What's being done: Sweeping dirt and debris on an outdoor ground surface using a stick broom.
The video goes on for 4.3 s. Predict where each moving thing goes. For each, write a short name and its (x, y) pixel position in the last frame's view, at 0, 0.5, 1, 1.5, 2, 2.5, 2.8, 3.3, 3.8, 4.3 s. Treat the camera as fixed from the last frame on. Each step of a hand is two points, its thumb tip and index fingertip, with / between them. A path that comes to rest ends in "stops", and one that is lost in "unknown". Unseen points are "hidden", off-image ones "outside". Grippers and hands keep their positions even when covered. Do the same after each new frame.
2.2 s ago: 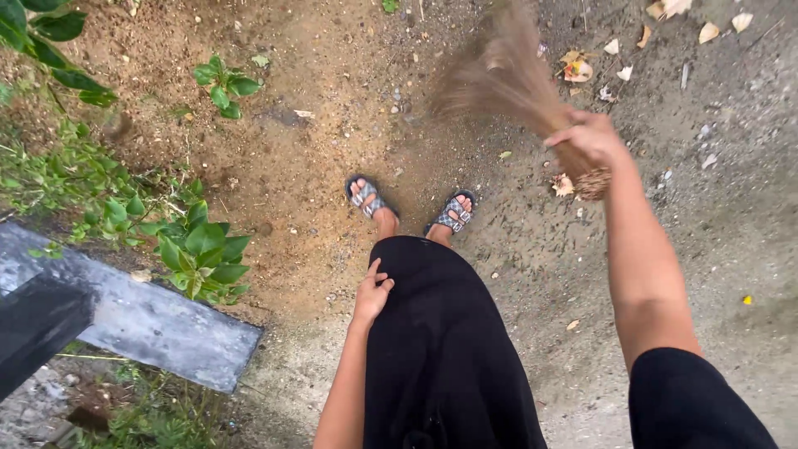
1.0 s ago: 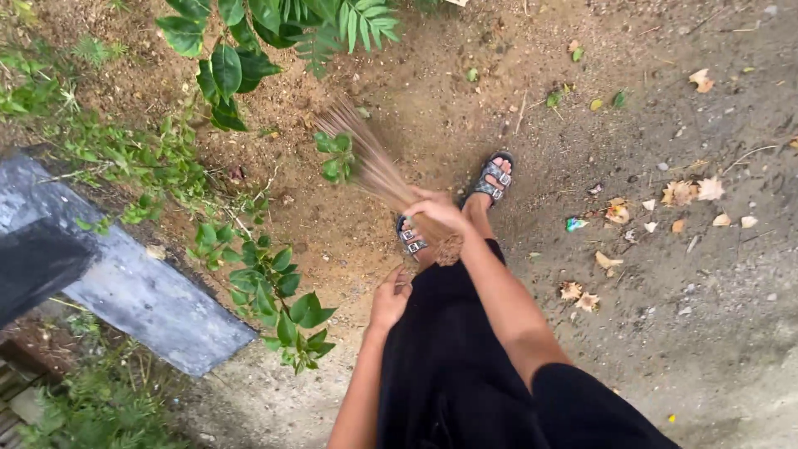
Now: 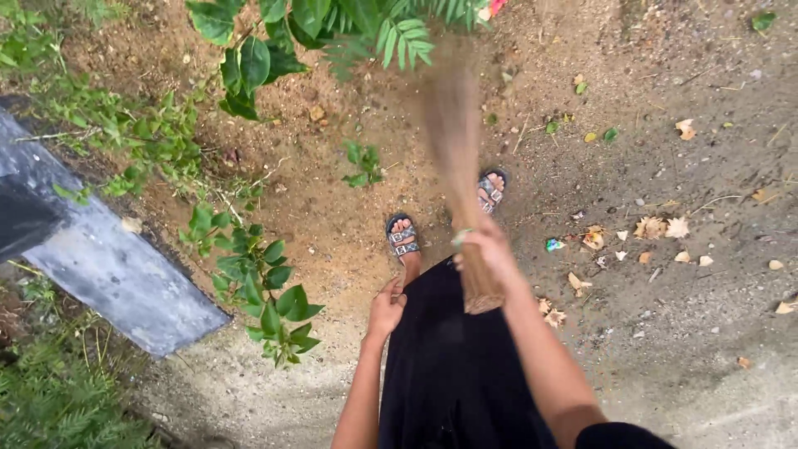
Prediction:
stick broom with green band: (463, 187) (671, 208) (538, 93) (729, 93) outside outside outside (693, 161) outside (714, 226)
cream paper wrapper: (484, 14) (484, 14) (484, 14) outside outside stops
left hand: (403, 295)/(398, 275) (444, 271)/(442, 251) (465, 227)/(466, 204) (484, 132)/(488, 112) (587, 112)/(588, 96) (685, 87)/(687, 72) (769, 93)/(761, 85) (738, 162)/(723, 156) outside (781, 151)/(768, 138)
right hand: (464, 229)/(468, 205) (667, 238)/(673, 227) (542, 119)/(546, 96) (675, 134)/(691, 126) outside outside outside (673, 152)/(672, 139) outside (740, 194)/(733, 194)

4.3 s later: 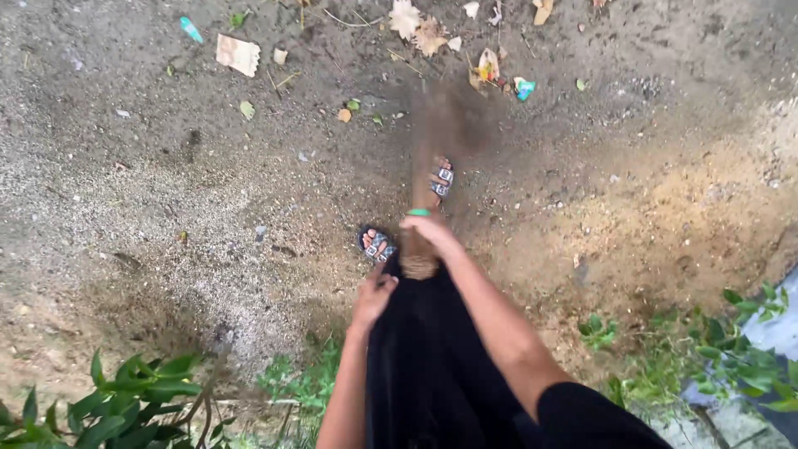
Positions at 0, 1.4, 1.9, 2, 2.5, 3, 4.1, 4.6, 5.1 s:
stick broom with green band: (428, 185) (459, 104) (644, 74) (664, 108) outside outside outside outside outside
left hand: (399, 284)/(384, 264) (401, 178)/(395, 164) (437, 148)/(427, 135) (466, 136)/(457, 124) (557, 114)/(545, 102) (541, 128)/(529, 120) outside outside outside
right hand: (410, 227)/(413, 226) (441, 157)/(446, 162) (598, 131)/(602, 130) (606, 133)/(604, 136) (690, 82)/(689, 74) (576, 23)/(569, 26) outside outside outside

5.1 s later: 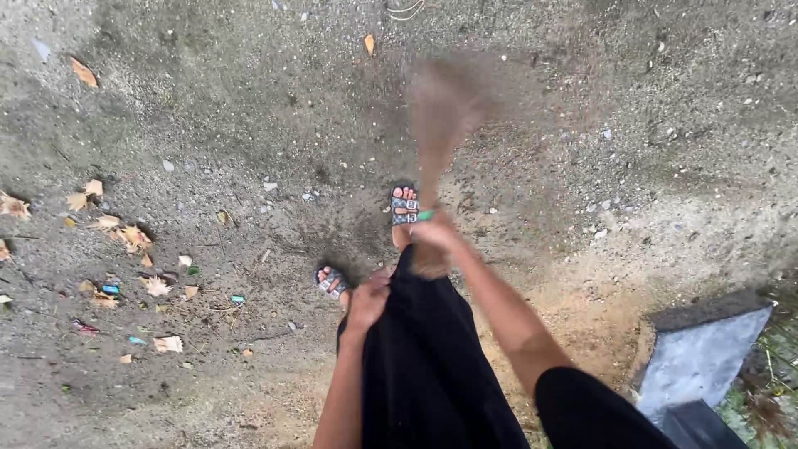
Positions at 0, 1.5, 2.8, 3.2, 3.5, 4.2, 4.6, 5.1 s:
stick broom with green band: (433, 168) (379, 74) outside outside outside outside outside outside
left hand: (386, 286)/(386, 270) (285, 191)/(283, 174) outside outside outside outside unknown
right hand: (422, 226)/(426, 226) (364, 133)/(370, 135) outside outside outside outside outside outside

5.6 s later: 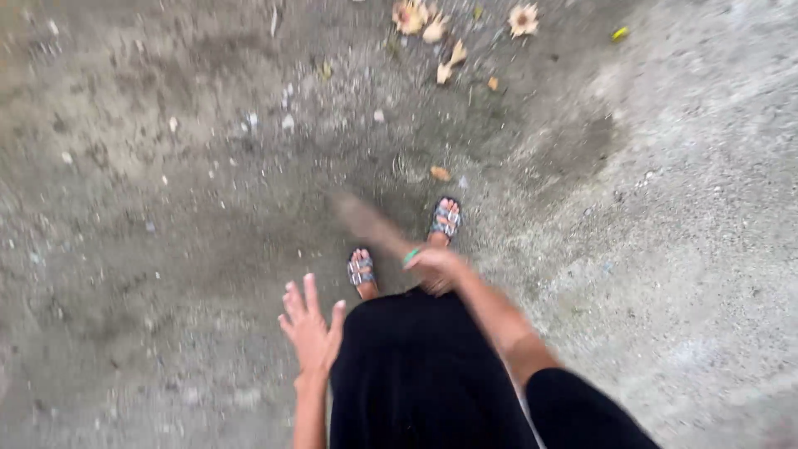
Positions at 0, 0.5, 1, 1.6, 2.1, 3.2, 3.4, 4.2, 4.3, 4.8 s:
stick broom with green band: (389, 239) (574, 94) (507, 77) (320, 126) outside outside outside outside outside outside
left hand: (343, 302)/(307, 275) (430, 236)/(401, 205) (417, 222)/(400, 196) (388, 173)/(369, 170) (538, 51)/(524, 55) (348, 42)/(311, 48) (357, 20)/(362, 35) outside/(264, 10) outside outside
right hand: (410, 261)/(418, 265) (548, 157)/(556, 142) (533, 116)/(534, 108) (358, 176)/(357, 164) (513, 42)/(510, 51) (316, 49)/(330, 33) (325, 43)/(330, 38) (276, 20)/(295, 12) outside outside

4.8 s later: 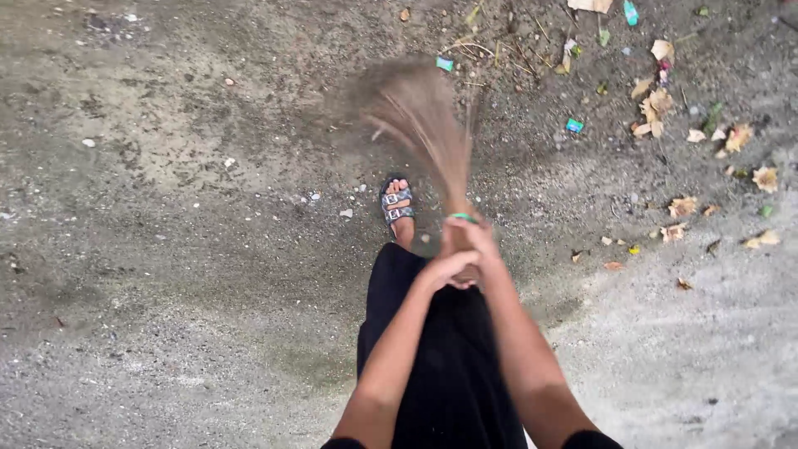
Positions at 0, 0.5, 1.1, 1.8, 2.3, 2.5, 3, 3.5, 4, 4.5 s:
stick broom with green band: (446, 175) (446, 126) (605, 80) (654, 45) (735, 25) (640, 11) (783, 48) outside outside outside
left hand: (476, 256)/(470, 243) (492, 240)/(459, 193) (577, 213)/(546, 163) (616, 183)/(599, 123) (710, 117)/(670, 76) (581, 91)/(559, 92) (513, 70)/(494, 55) (559, 24)/outside (713, 1)/outside outside
right hand: (449, 219)/(454, 214) (447, 193)/(458, 175) (550, 165)/(557, 156) (582, 122)/(574, 117) (669, 80)/(673, 80) (615, 76)/(613, 76) (753, 73)/(755, 73) outside outside outside

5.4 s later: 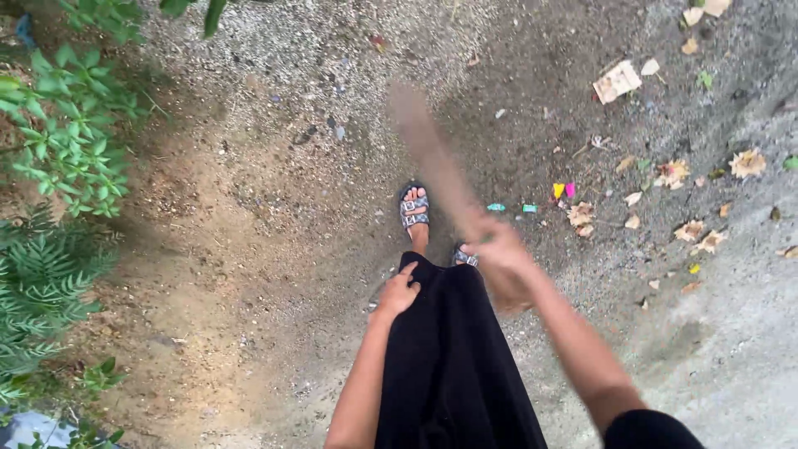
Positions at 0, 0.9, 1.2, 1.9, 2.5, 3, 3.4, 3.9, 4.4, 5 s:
stick broom with green band: (458, 200) (377, 118) outside outside (723, 58) (563, 189) (694, 34) (554, 236) (768, 123) (598, 204)
cream paper wrapper: (616, 82) (616, 82) (616, 82) (616, 82) (616, 82) (616, 82) (780, 49) outside stops
left hand: (418, 285)/(415, 261) (409, 220)/(408, 188) (448, 178)/(440, 151) (463, 116)/(463, 92) outside (556, 45)/(565, 51) outside (673, 53)/(668, 64) outside/(717, 0) (724, 68)/(709, 82)
right hand: (472, 248)/(475, 221) (401, 143)/(402, 122) (611, 19)/outside outside (699, 68)/(707, 80) (525, 185)/(514, 186) outside (561, 196)/(545, 201) (761, 108)/(725, 112) (602, 181)/(571, 190)

